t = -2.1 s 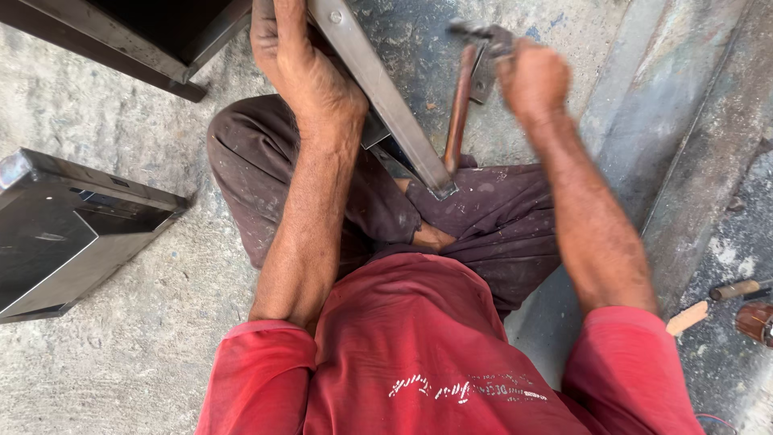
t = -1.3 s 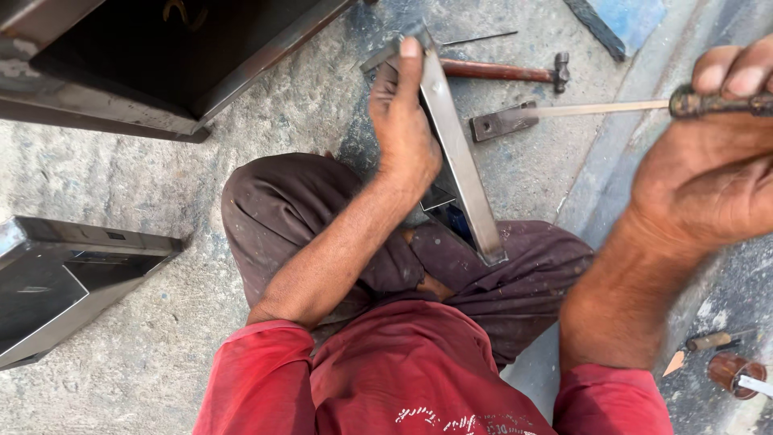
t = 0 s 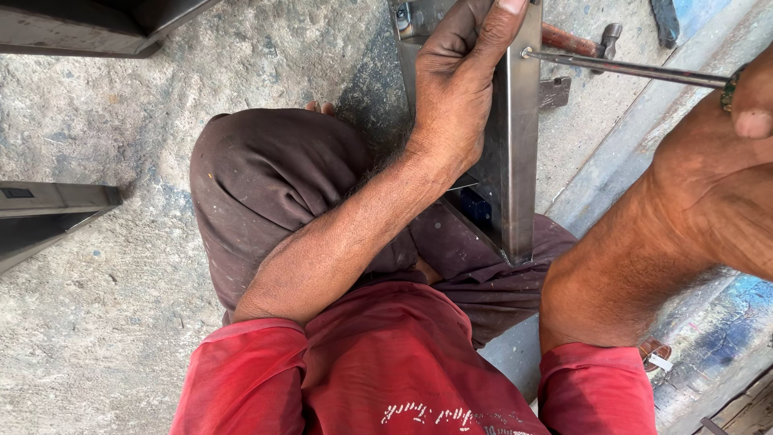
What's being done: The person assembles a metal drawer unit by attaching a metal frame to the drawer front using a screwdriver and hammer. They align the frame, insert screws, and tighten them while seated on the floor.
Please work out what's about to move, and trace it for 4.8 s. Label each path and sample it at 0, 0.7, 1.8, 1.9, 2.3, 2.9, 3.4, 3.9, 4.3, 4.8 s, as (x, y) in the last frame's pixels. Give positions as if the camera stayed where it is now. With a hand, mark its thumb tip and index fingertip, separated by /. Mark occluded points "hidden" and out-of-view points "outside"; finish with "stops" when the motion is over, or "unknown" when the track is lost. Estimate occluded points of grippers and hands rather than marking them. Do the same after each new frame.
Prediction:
steel door panel with blue lock: (489, 145) (493, 145) (502, 143) (500, 138) (498, 128) (494, 129) stops
long screwdriver: (688, 77) (689, 77) (704, 55) (709, 37) (720, 41) outside hidden hidden hidden hidden
left hand: (504, 20)/(526, 29) (508, 18)/(529, 27) (531, 5)/(544, 5) outside/(545, 14) outside/(536, 30) outside/(527, 30) outside/(522, 33) outside/(532, 20) stops
right hand: outside/(748, 141) outside (745, 83)/(727, 57) (738, 83)/(719, 57) (719, 102)/(701, 77) outside (554, 72)/(572, 63) (534, 46)/(554, 38) (553, 68)/(545, 46) (540, 51)/(543, 43)

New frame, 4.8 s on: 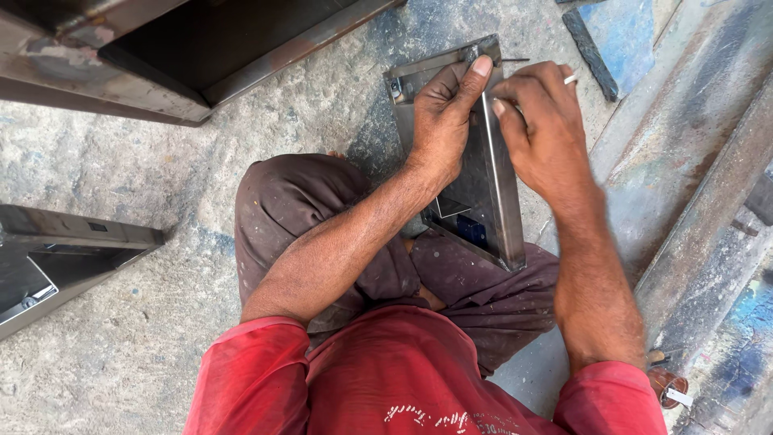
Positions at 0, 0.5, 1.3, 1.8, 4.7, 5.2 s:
right hand: (497, 103)/(499, 97) (490, 108)/(510, 98) (492, 110)/(504, 93) (497, 111)/(507, 95) (381, 312)/(377, 306) (509, 369)/(512, 362)

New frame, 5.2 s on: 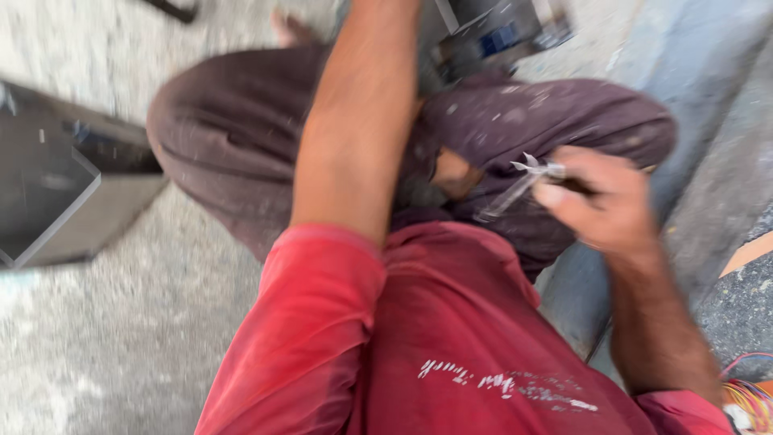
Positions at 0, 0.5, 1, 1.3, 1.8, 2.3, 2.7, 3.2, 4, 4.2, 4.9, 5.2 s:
long metal keys on a ring: (522, 184) outside outside (557, 35) (557, 35) (557, 35) (557, 35) (557, 35) (557, 35) hidden hidden hidden
right hand: (543, 187)/(546, 181) outside outside (524, 112)/(536, 33) (528, 61)/(549, 28) (553, 0)/outside outside outside outside outside (478, 6)/outside (468, 2)/outside

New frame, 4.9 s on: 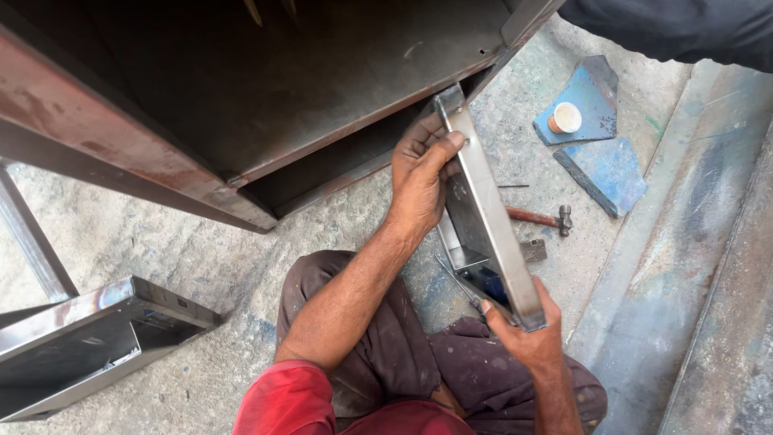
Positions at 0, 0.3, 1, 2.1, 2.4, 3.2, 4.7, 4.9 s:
left hand: (457, 137)/(458, 118) (448, 144)/(448, 121) (453, 120)/(454, 102) (453, 116)/(456, 96) stops

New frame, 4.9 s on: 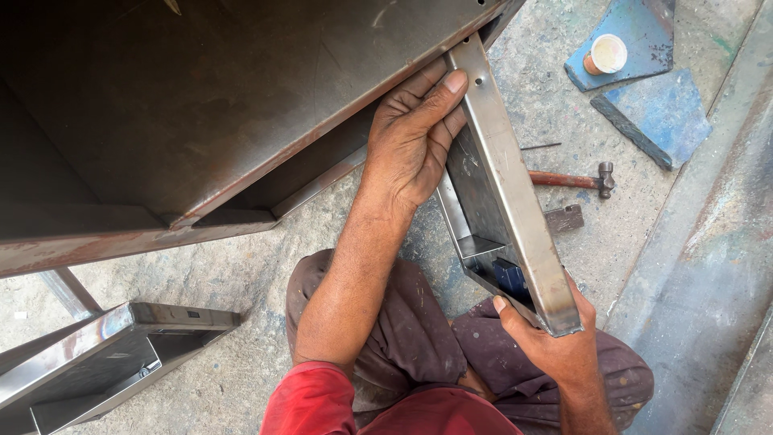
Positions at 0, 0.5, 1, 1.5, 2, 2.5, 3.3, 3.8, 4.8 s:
left hand: (451, 82)/(461, 56) (449, 84)/(455, 58) (449, 87)/(455, 61) (449, 86)/(454, 64) stops

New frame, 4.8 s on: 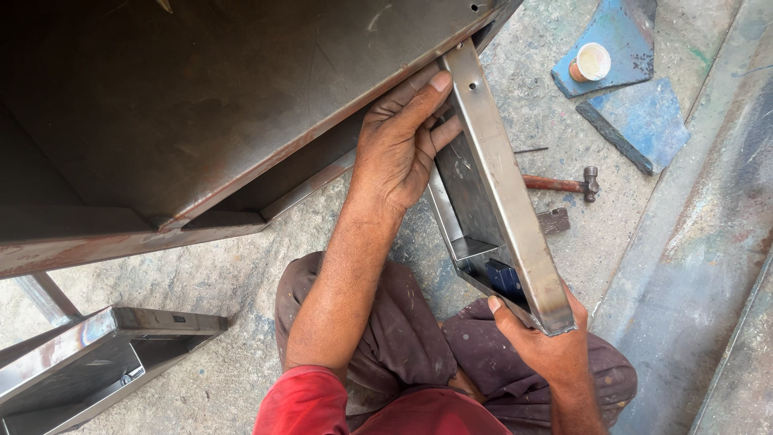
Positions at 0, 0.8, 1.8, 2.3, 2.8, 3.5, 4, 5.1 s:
steel door panel with blue lock: (493, 196) (491, 196) (496, 194) (498, 190) (498, 192) (515, 186) (529, 176) (521, 182)
left hand: (438, 86)/(446, 73) (439, 86)/(447, 73) (438, 73)/(447, 64) (427, 69)/(437, 59) (428, 69)/(441, 56) (434, 98)/(455, 43) (434, 94)/(445, 46) (428, 102)/(443, 52)
right hand: (496, 303)/(512, 279) (493, 303)/(512, 274) (497, 301)/(513, 272) (499, 299)/(516, 270) (502, 298)/(516, 270) (523, 279)/(538, 250) (549, 252)/(564, 222) (532, 265)/(549, 243)

